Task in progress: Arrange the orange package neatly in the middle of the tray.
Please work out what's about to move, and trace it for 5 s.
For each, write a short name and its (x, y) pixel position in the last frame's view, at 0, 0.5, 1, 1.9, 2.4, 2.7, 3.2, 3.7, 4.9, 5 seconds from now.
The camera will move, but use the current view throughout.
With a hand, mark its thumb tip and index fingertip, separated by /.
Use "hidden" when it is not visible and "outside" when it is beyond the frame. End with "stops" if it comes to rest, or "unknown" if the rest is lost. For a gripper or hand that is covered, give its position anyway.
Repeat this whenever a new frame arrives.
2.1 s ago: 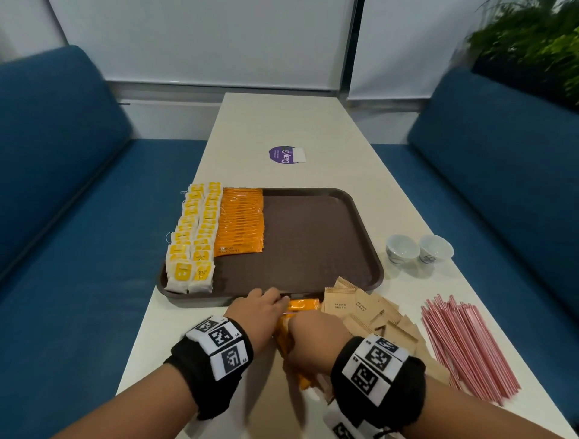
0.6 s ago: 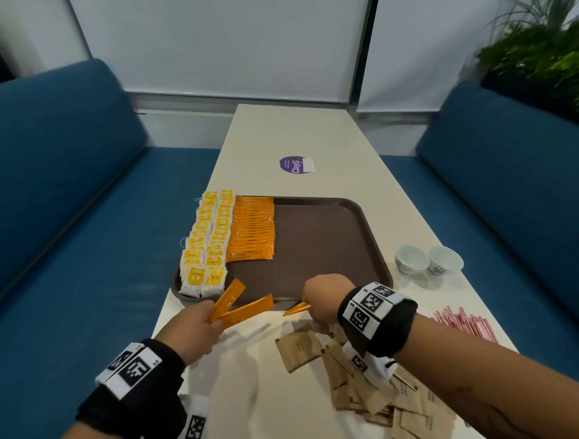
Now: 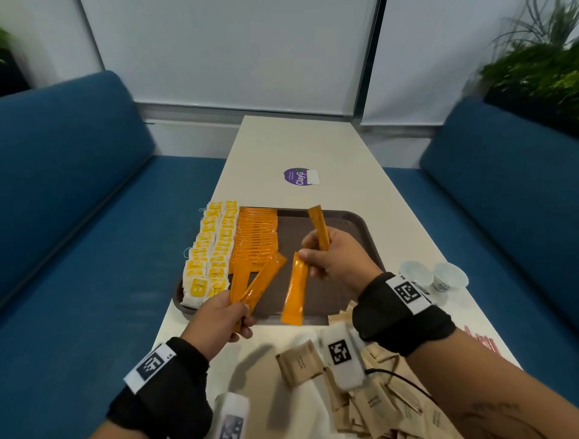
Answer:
orange stick sachet: (319, 227) (283, 259) (272, 273) (251, 274) (251, 272) (252, 272) (249, 270) (249, 270) hidden hidden
orange stick sachet: (295, 289) (272, 322) (248, 313) (200, 321) (210, 321) (217, 319) (236, 316) (251, 299) (256, 283) (254, 280)
orange stick sachet: (262, 281) (261, 299) (237, 282) (191, 284) (203, 283) (210, 283) (228, 283) (221, 283) (207, 287) (208, 287)
orange stick sachet: (240, 283) (257, 285) (231, 280) (184, 283) (197, 282) (204, 283) (219, 282) (214, 279) (202, 284) (202, 285)
left hand: (244, 306)/(248, 308) (269, 294)/(279, 298) (246, 278)/(257, 284) (200, 285)/(215, 290) (211, 286)/(223, 291) (220, 289)/(231, 299) (228, 284)/(248, 297) (236, 292)/(231, 299) (218, 286)/(225, 301) (218, 286)/(225, 301)
right hand: (298, 250)/(301, 246) (271, 279)/(272, 281) (270, 279)/(260, 276) (256, 269)/(265, 267) (253, 270)/(264, 258) (248, 267)/(263, 259) (244, 296)/(247, 287) (270, 274)/(257, 269) (255, 276)/(260, 271) (254, 275)/(260, 270)

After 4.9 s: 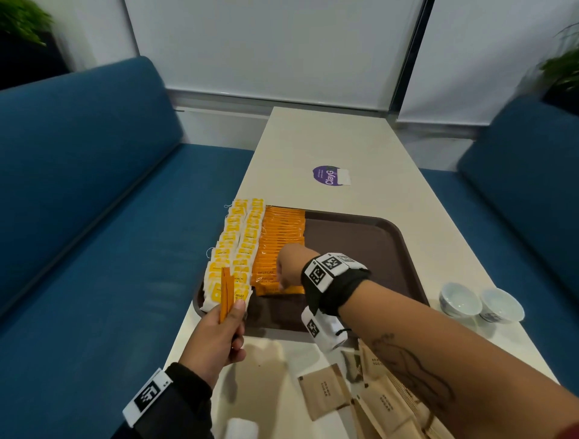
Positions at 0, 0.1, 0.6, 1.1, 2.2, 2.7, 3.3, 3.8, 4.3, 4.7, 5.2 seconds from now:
orange stick sachet: (230, 297) (230, 296) (242, 297) (261, 308) (273, 327) (282, 289) (277, 290) (279, 291) (265, 293) hidden hidden
orange stick sachet: (224, 293) (224, 294) (235, 296) (254, 319) (239, 305) (244, 305) (249, 306) (255, 317) (276, 311) (281, 296) (273, 293)
left hand: (241, 297)/(248, 314) (241, 297)/(248, 314) (242, 297)/(257, 320) (252, 292)/(277, 313) (259, 316)/(261, 322) (221, 292)/(242, 300) (239, 317)/(247, 309) (247, 330)/(253, 315) (254, 312)/(256, 302) (224, 329)/(228, 310) (224, 329)/(228, 308)
right hand: (279, 284)/(284, 278) (277, 282)/(284, 277) (272, 276)/(280, 271) (260, 289)/(267, 283) (285, 319)/(284, 311) (286, 285)/(296, 275) (284, 288)/(295, 276) (283, 290)/(291, 281) (273, 308)/(275, 304) (278, 292)/(288, 281) (271, 289)/(280, 277)

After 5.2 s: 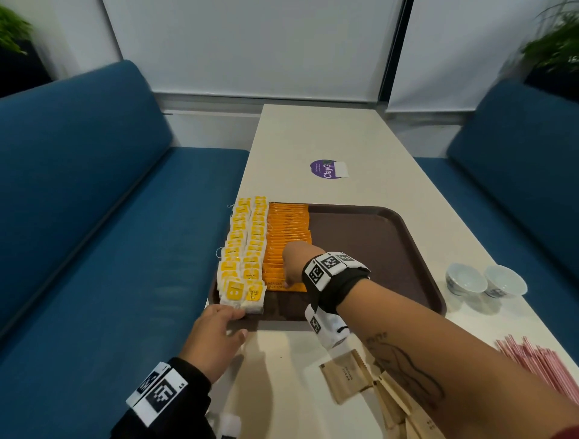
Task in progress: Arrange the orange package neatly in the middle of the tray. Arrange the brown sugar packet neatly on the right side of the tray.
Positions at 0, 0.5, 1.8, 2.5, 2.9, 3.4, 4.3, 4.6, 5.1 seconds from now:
pile of brown sugar packets: (391, 396) (391, 396) (362, 400) (345, 407) (346, 405) (360, 357) stops
handful of brown sugar packets: hidden hidden (353, 357) (348, 344) (347, 338) (349, 322) (338, 319) (337, 327) (327, 323)
brown sugar packet: hidden hidden hidden hidden hidden hidden (357, 307) (359, 299) (368, 252)
brown sugar packet: hidden hidden hidden hidden hidden hidden hidden (363, 330) (346, 309)
left hand: (243, 325)/(243, 304) (296, 326)/(291, 305) (372, 421)/(339, 325) (346, 385)/(334, 336) (354, 376)/(345, 326) (353, 350)/(353, 307) (341, 310)/(328, 274) (337, 306)/(323, 275) (320, 302)/(308, 278)
right hand: (283, 283)/(290, 271) (327, 270)/(336, 264) (383, 373)/(358, 330) (367, 376)/(352, 311) (359, 369)/(351, 317) (363, 336)/(360, 305) (346, 292)/(340, 275) (360, 296)/(356, 280) (377, 242)/(374, 246)

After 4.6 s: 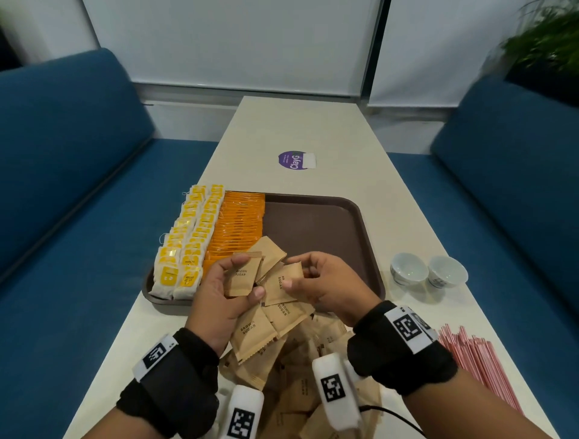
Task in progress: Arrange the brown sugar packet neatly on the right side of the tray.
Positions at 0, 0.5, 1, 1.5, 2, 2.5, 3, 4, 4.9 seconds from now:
handful of brown sugar packets: (260, 312) (253, 308) (232, 288) (231, 284) (234, 289) (238, 301) (236, 292) (234, 286) (230, 286)
brown sugar packet: (283, 283) (296, 236) (282, 192) (273, 193) stops
brown sugar packet: (286, 315) (274, 294) (254, 276) (250, 277) (255, 278) (259, 281) (257, 273) (282, 202) (272, 201)
left hand: (263, 291)/(249, 259) (246, 287)/(238, 263) (228, 272)/(223, 250) (226, 275)/(224, 253) (231, 274)/(223, 254) (237, 276)/(226, 255) (231, 270)/(214, 252) (225, 264)/(215, 249) (220, 263)/(208, 248)
right hand: (282, 280)/(283, 265) (307, 227)/(304, 231) (287, 197)/(287, 196) (282, 194)/(282, 191) (287, 191)/(290, 189) (261, 278)/(263, 267) (251, 269)/(274, 270) (287, 203)/(288, 197) (282, 195)/(285, 196)

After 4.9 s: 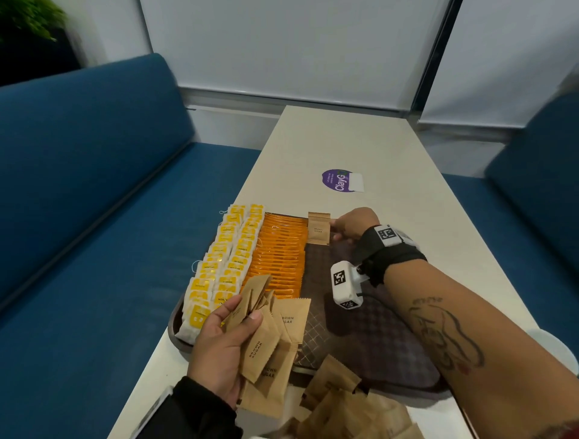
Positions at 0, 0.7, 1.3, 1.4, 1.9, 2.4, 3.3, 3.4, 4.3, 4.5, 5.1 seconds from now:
handful of brown sugar packets: (269, 342) (268, 344) (267, 336) (268, 338) (267, 339) (268, 339) (294, 371) (292, 361) (257, 314) (257, 320) (259, 321)
brown sugar packet: (291, 319) (297, 321) (338, 235) (330, 236) (319, 234) stops
brown sugar packet: hidden hidden hidden hidden hidden hidden hidden hidden (292, 287) (294, 304) (297, 290)
left hand: (259, 313)/(247, 290) (261, 312)/(245, 289) (261, 306)/(251, 285) (263, 309)/(254, 287) (261, 310)/(253, 288) (261, 309)/(249, 288) (292, 331)/(279, 306) (283, 325)/(271, 299) (254, 295)/(240, 272) (257, 297)/(242, 274) (261, 304)/(245, 277)
right hand: (330, 225)/(332, 225) (309, 311)/(319, 311) (348, 232)/(349, 232) (339, 232)/(341, 230) (328, 232)/(330, 237) (332, 222)/(333, 224) (323, 409)/(325, 361) (330, 395)/(326, 353) (300, 279)/(300, 275) (300, 292)/(298, 292) (303, 280)/(307, 281)

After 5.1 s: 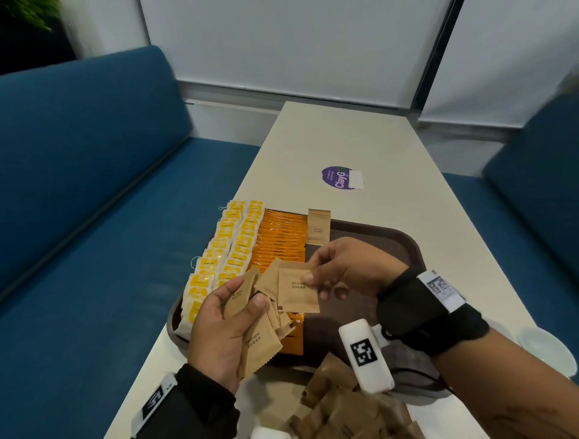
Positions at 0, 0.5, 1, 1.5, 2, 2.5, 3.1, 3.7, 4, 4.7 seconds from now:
handful of brown sugar packets: (260, 319) (258, 318) (256, 320) (221, 318) (210, 327) (201, 340) (227, 330) (268, 326) (273, 333) (255, 322)
brown sugar packet: (299, 288) (291, 310) (330, 226) (318, 235) (318, 236) (318, 236) (318, 236) (318, 236) (318, 236) hidden
brown sugar packet: hidden hidden hidden (267, 315) (264, 316) (260, 318) (309, 220) (294, 298) (293, 315) (324, 233)
left hand: (262, 301)/(246, 274) (262, 299)/(248, 275) (252, 310)/(238, 283) (217, 311)/(205, 284) (204, 311)/(189, 290) (196, 327)/(180, 304) (226, 316)/(209, 289) (278, 313)/(256, 278) (279, 322)/(261, 284) (250, 314)/(232, 284)
right hand: (304, 277)/(308, 278) (296, 298)/(295, 301) (336, 224)/(337, 228) (320, 230)/(330, 233) (268, 306)/(278, 294) (268, 330)/(278, 307) (322, 228)/(324, 230) (311, 300)/(305, 297) (306, 314)/(309, 311) (334, 235)/(338, 233)

